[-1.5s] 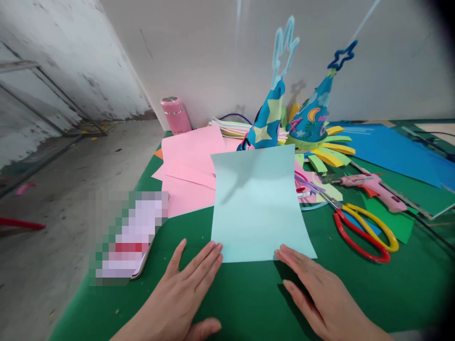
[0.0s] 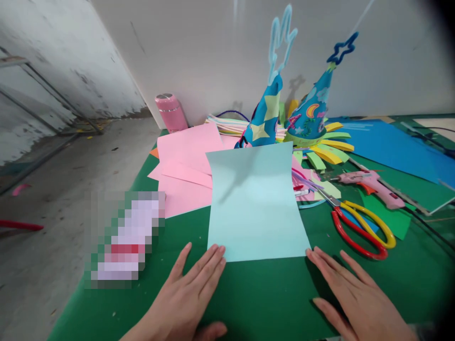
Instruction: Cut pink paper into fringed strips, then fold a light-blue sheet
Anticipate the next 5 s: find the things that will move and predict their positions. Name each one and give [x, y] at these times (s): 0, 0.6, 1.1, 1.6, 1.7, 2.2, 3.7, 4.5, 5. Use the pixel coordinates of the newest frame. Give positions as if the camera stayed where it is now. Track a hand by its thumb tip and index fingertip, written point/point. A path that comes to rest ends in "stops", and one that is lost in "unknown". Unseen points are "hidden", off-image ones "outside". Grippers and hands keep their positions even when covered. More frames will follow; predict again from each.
light-blue paper sheet: [254, 204] [255, 204] [251, 202] [324, 283] [291, 278] [268, 274] [264, 260] [266, 273] [265, 268]
left hand: [226, 320]/[231, 264] [243, 273]/[242, 250] [227, 249]/[237, 248] [189, 164]/[201, 223] [217, 198]/[215, 223] [232, 221]/[225, 222] [223, 226]/[226, 232] [231, 226]/[236, 231] [227, 235]/[235, 229]
right hand: [318, 296]/[309, 257] [293, 259]/[279, 242] [295, 251]/[279, 242] [413, 134]/[334, 195] [336, 177]/[315, 203] [279, 218]/[278, 216] [293, 225]/[280, 221] [278, 221]/[269, 219] [287, 227]/[270, 221]

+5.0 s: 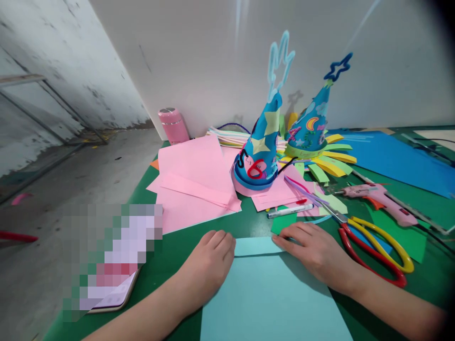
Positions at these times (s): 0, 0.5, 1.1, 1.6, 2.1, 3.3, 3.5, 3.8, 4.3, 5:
light-blue paper sheet: [269, 296] [267, 296] [269, 304] [269, 303] [264, 304] stops
left hand: [226, 255]/[236, 247] [218, 260]/[233, 250] [222, 247]/[228, 249] [211, 240]/[210, 247] [240, 237]/[238, 239] [226, 249]/[238, 239] [226, 250]/[238, 240] [227, 250]/[239, 240] [232, 240]/[234, 245] [228, 252]/[232, 249]
right hand: [292, 246]/[273, 239] [292, 248]/[273, 243] [286, 242]/[274, 238] [281, 233]/[276, 235] [277, 235]/[274, 235] [291, 247]/[274, 242] [291, 246]/[274, 241] [291, 246]/[274, 241] [278, 238]/[270, 237] [287, 247]/[269, 239]

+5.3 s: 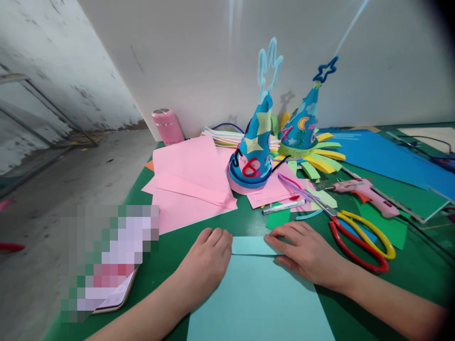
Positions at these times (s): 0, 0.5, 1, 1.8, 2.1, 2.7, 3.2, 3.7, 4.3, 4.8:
light-blue paper sheet: [257, 296] [261, 292] [257, 281] [253, 283] [253, 285] [257, 301] [261, 327] [262, 339] [264, 307] [253, 284]
left hand: [222, 251]/[230, 244] [262, 281]/[258, 245] [265, 292]/[257, 246] [255, 294]/[250, 242] [240, 284]/[236, 240] [230, 263]/[224, 235] [212, 294]/[229, 288] [210, 312]/[228, 302] [223, 243]/[214, 248] [253, 269]/[249, 231]
right hand: [279, 257]/[266, 240] [278, 254]/[266, 239] [280, 251]/[266, 235] [261, 285]/[249, 249] [260, 282]/[248, 250] [259, 247]/[260, 245] [277, 277]/[273, 272] [284, 284]/[274, 279] [258, 238]/[256, 235] [250, 228]/[245, 220]

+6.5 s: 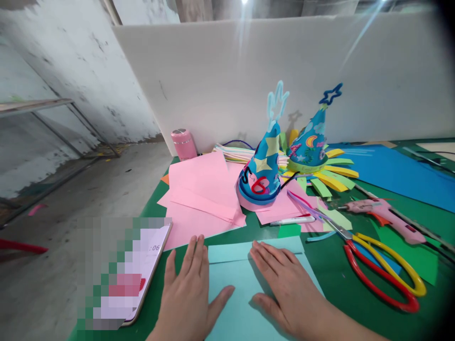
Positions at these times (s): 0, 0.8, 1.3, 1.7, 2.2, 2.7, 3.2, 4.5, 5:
light-blue paper sheet: [256, 296] [256, 302] [263, 301] [263, 301] [260, 301] [251, 302] [260, 300] [272, 312] [256, 231]
left hand: [233, 286]/[213, 245] [250, 286]/[252, 253] [254, 287]/[251, 253] [253, 288]/[252, 254] [263, 282]/[262, 249] [227, 278]/[218, 245] [264, 300]/[259, 256] [238, 237]/[234, 245] [228, 317]/[243, 298]
right hand: [256, 301]/[249, 254] [255, 287]/[245, 250] [289, 284]/[280, 244] [296, 285]/[290, 243] [267, 308]/[257, 256] unknown

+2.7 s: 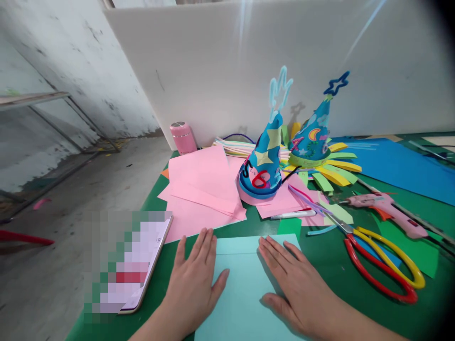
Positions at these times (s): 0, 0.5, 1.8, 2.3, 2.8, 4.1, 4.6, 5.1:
light-blue paper sheet: [250, 294] [259, 292] [270, 303] [255, 225] [260, 244] [256, 226] [258, 214] [258, 212]
left hand: [227, 270]/[218, 239] [263, 291]/[258, 249] [237, 231]/[233, 239] [227, 308]/[243, 290] [241, 310]/[251, 297] [232, 275]/[236, 279] [236, 260]/[241, 260] [236, 247]/[235, 255]

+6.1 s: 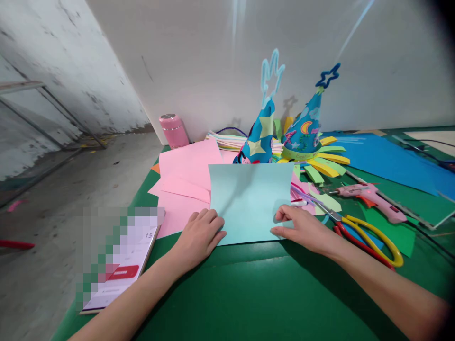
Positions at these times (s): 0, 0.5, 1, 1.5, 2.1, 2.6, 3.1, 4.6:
left hand: [224, 230]/[221, 232] [250, 248]/[254, 233] unknown
right hand: [275, 229]/[279, 224] [274, 228]/[278, 222] [280, 225]/[279, 218] [280, 225]/[282, 218] [281, 226]/[281, 216] [282, 226]/[280, 213] [296, 226]/[287, 210] [267, 276]/[258, 243]

